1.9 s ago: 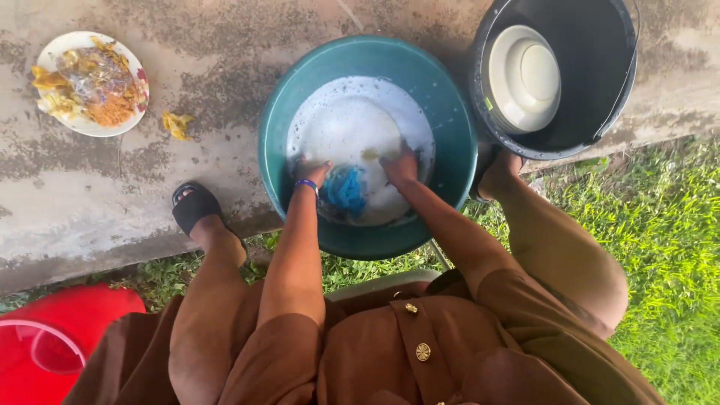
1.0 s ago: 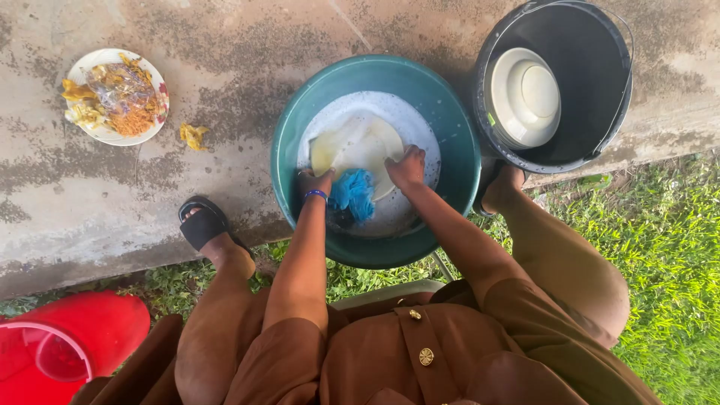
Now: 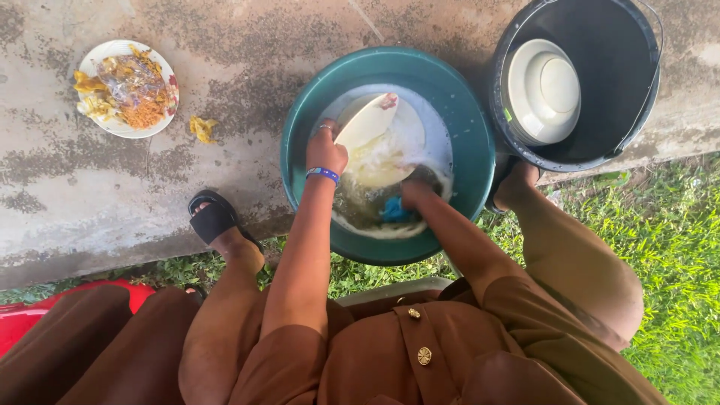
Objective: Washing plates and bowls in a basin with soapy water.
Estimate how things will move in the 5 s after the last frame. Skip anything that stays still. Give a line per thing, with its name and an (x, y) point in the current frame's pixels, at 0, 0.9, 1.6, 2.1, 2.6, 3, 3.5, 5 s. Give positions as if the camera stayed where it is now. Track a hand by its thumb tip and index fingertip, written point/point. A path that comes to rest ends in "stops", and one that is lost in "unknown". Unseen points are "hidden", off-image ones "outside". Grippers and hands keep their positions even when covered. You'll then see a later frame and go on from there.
blue net sponge: (395, 209) (381, 140) (377, 186) (349, 174) (343, 149) (394, 108) (375, 136) (333, 157)
cream plate with floral print: (366, 126) (368, 165) (326, 126) (364, 123) (378, 142) (370, 150) (374, 188) (320, 109)
left hand: (335, 143)/(334, 127) (352, 172)/(355, 153) (270, 136)/(285, 122) (304, 124)/(315, 108) (342, 158)/(340, 125) (348, 172)/(346, 129) (361, 179)/(363, 132) (302, 108)/(291, 100)
right hand: (400, 199)/(399, 192) (360, 142)/(368, 128) (353, 147)/(347, 106) (333, 156)/(334, 116) (335, 110)/(337, 96) (370, 66)/(375, 62) (367, 95)/(369, 89) (327, 157)/(323, 124)

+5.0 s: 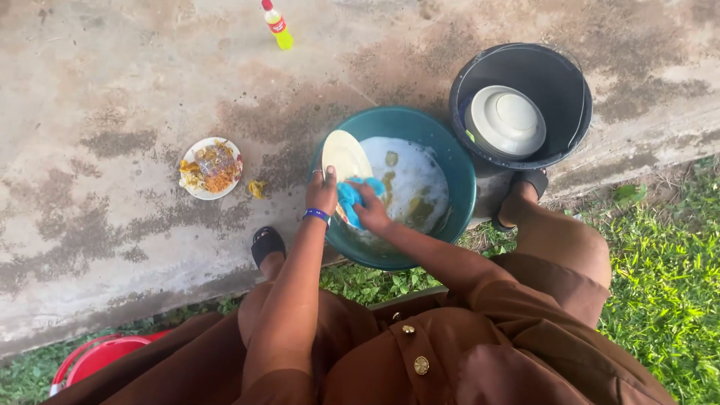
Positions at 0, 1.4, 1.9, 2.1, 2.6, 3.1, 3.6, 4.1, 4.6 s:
blue net sponge: (357, 198) (386, 248) (357, 160) (363, 172) (373, 144) (368, 203) (408, 219) (408, 219) (416, 248)
cream plate with floral print: (347, 171) (338, 201) (360, 211) (355, 205) (362, 194) (328, 171) (402, 147) (517, 157) (517, 157)
left hand: (333, 169)/(327, 170) (331, 182)/(324, 182) (336, 184)/(337, 185) (330, 182)/(336, 190) (333, 179)/(341, 192) (286, 173)/(303, 171) (328, 177)/(329, 176) (350, 202)/(336, 195) (384, 257)/(362, 247)
right hand: (356, 206)/(351, 181) (388, 246)/(373, 233) (356, 162)/(358, 149) (369, 174)/(357, 155) (367, 140)/(371, 133) (362, 213)/(363, 198) (452, 150)/(439, 145) (454, 145)/(442, 143) (419, 232)/(437, 230)

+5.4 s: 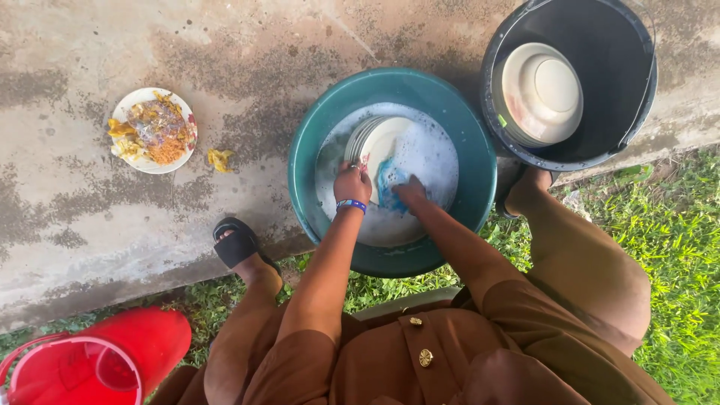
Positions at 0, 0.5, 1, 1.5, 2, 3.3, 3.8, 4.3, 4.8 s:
blue net sponge: (390, 186) (402, 159) (376, 145) (385, 163) (401, 145) (356, 185) (382, 142) (380, 172) (378, 202)
cream plate with floral print: (385, 149) (388, 178) (376, 169) (347, 166) (395, 214) (347, 197) (362, 198) (332, 167) (328, 182)
left hand: (364, 172)/(359, 159) (370, 186)/(367, 169) (362, 169)/(357, 163) (321, 183)/(316, 163) (380, 233)/(355, 175) (324, 186)/(327, 191) (338, 184)/(337, 197) (300, 166)/(295, 185) (300, 173)/(307, 183)
right hand: (392, 189)/(410, 179) (401, 166)/(401, 165) (368, 133)/(378, 134) (358, 164)/(364, 142) (390, 111)/(405, 102) (339, 153)/(348, 141) (367, 135)/(371, 123) (380, 215)/(371, 201) (349, 171)/(362, 162)

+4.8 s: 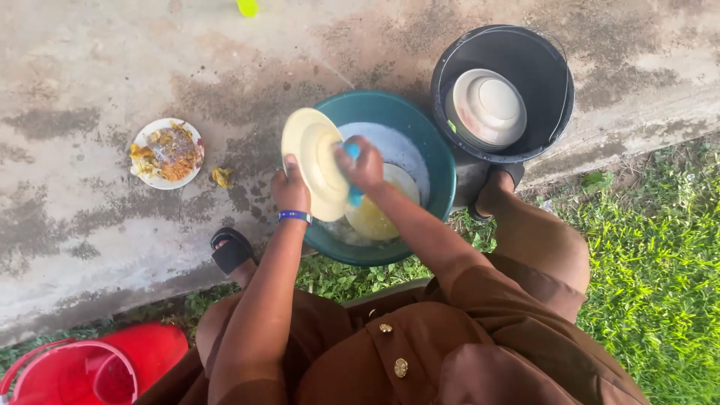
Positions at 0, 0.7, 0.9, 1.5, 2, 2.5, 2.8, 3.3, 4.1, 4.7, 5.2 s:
blue net sponge: (353, 169) (342, 151) (336, 194) (354, 181) (375, 187) (375, 187) (377, 197) (368, 191) (363, 169) (367, 154) (343, 181)
cream plate with floral print: (316, 164) (333, 194) (320, 171) (303, 149) (407, 80) (495, 109) stops
cream plate with faded print: (385, 202) (385, 202) (385, 202) (385, 202) (385, 202) (385, 202) (373, 200) (362, 190) (390, 190) (402, 197) (387, 199)
left hand: (292, 155)/(299, 170) (307, 168)/(313, 181) (280, 165)/(300, 163) (253, 158)/(269, 154) (293, 151)/(311, 151) (318, 163)/(316, 161) (344, 203)/(326, 198) (341, 193)/(339, 191) (352, 207)/(353, 180) (354, 205)/(357, 190) (341, 211)/(340, 194)
right hand: (331, 151)/(343, 147) (332, 151)/(340, 148) (313, 204)/(315, 194) (349, 168)/(357, 161) (457, 105)/(446, 96) (452, 107)/(436, 103) (381, 189)/(401, 170) (367, 191)/(392, 179) (349, 163)/(355, 158) (347, 133)/(354, 136) (325, 170)/(333, 160)

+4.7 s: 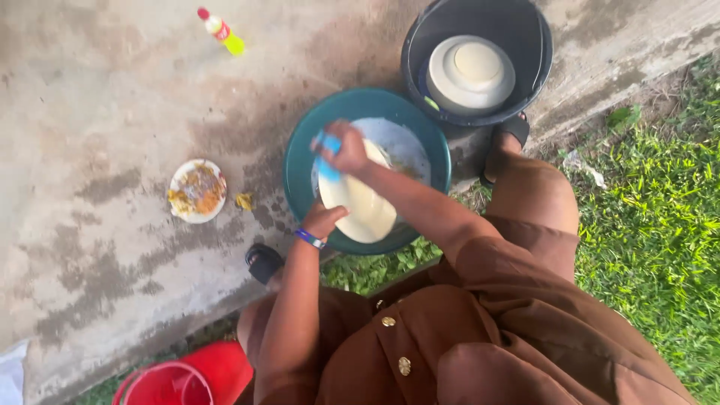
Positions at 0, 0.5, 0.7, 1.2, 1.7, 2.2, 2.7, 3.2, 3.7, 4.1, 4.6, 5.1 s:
blue net sponge: (327, 155) (315, 186) (364, 138) (401, 204) (332, 195) (357, 164) (373, 174) (330, 209) (349, 141) (322, 204) (357, 184) (357, 184)
cream plate with faded print: (358, 192) (351, 197) (327, 174) (310, 188) (321, 186) (331, 178) (317, 188) (301, 200) (308, 183) (275, 167) (353, 79) (478, 67)
left hand: (342, 202)/(344, 187) (333, 211)/(331, 194) (321, 206)/(312, 181) (312, 196)/(289, 174) (307, 185)/(305, 181) (342, 195)/(324, 177) (309, 201)/(306, 199) (287, 189)/(288, 190) (279, 183)/(291, 184) (247, 184)/(264, 181) (292, 179)/(301, 174) (339, 189)/(324, 186)
right hand: (316, 136)/(326, 137) (305, 176)/(312, 165) (359, 133)/(362, 120) (390, 204)/(390, 202) (330, 203)/(330, 185) (349, 155)/(354, 150) (365, 181)/(362, 167) (336, 223)/(335, 216) (340, 136)/(341, 138) (323, 215)/(318, 198) (414, 88)/(399, 82) (459, 66)/(448, 67)

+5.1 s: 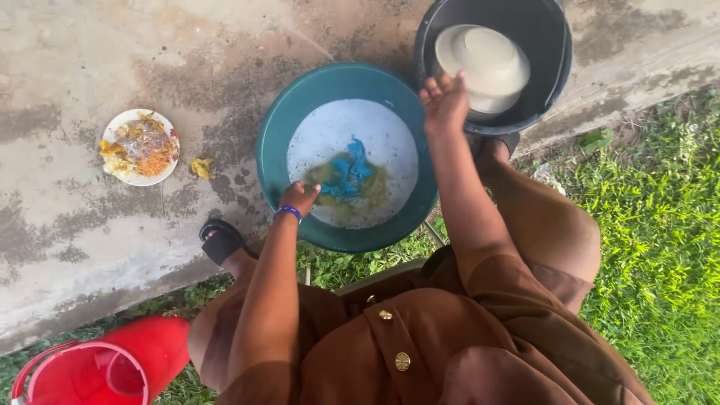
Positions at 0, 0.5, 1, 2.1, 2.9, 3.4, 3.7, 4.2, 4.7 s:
blue net sponge: (349, 174) (349, 174) (349, 169) (347, 176) (378, 177) (351, 214) (293, 191) (279, 187) (314, 159)
cream plate with floral print: hidden hidden (357, 191) (327, 187) (307, 147) (290, 170) (306, 156) (304, 152) (296, 148)
left hand: (320, 183)/(303, 177) (352, 211)/(345, 206) (334, 188)/(331, 198) (292, 167)/(294, 156) (277, 168)/(279, 162) (269, 171)/(273, 178) (274, 165)/(288, 168) (260, 154)/(282, 157) (247, 140)/(267, 145)
right hand: (458, 75)/(446, 73) (381, 190)/(403, 164) (352, 186)/(371, 162) (357, 216)/(339, 190) (368, 171)/(363, 155) (363, 219)/(348, 207) (295, 186)/(291, 158) (291, 181)/(285, 159) (319, 151)/(316, 129)

